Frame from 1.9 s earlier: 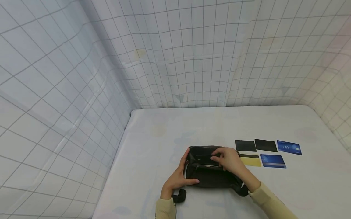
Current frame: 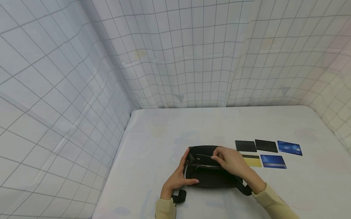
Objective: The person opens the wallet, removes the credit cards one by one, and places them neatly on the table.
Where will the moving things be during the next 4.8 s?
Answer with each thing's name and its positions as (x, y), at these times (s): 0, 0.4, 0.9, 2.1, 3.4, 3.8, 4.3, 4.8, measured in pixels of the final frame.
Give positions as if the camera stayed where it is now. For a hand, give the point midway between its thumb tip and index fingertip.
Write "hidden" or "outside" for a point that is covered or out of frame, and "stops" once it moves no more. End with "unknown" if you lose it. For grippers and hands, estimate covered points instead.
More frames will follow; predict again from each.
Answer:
black chip card: (207, 160) (207, 159) (210, 159) (210, 160) (214, 152) (220, 149) (235, 143) (249, 141)
right hand: (207, 158) (207, 157) (208, 154) (210, 159) (216, 148) (223, 146) (238, 141) (252, 139)

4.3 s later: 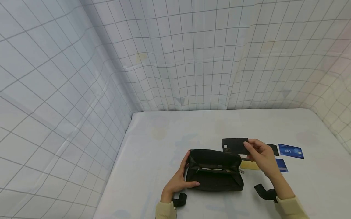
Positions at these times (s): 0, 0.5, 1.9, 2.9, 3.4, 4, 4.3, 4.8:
black chip card: (235, 146) (250, 144) (274, 145) (292, 154) (297, 160) (300, 164) stops
right hand: (238, 144) (252, 142) (277, 145) (297, 152) (303, 157) (306, 164) stops

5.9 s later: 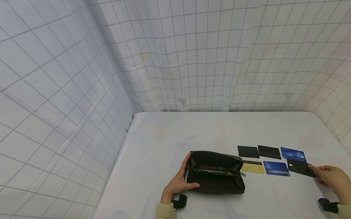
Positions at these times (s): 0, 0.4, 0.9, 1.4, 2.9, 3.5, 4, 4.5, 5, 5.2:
right hand: (307, 170) (308, 170) (308, 169) (310, 167) (208, 167) (209, 172) (208, 173) (208, 171) (210, 168) (211, 167)

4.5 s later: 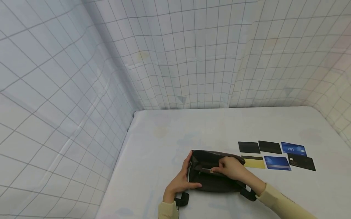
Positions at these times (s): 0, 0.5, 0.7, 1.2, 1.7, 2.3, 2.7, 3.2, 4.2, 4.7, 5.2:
right hand: (211, 170) (213, 168) (214, 167) (217, 163) (218, 161) (216, 163) (215, 162) (214, 161) (215, 159) (218, 156) (220, 151)

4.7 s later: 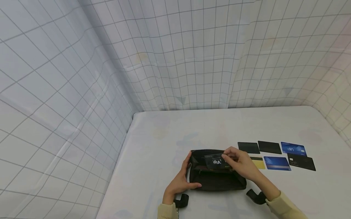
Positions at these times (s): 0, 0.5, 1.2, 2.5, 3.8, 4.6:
glossy black VIP card: (217, 162) (219, 159) (229, 152) (254, 153) (261, 168) (261, 174)
right hand: (217, 156) (219, 152) (232, 148) (257, 149) (261, 161) (260, 167)

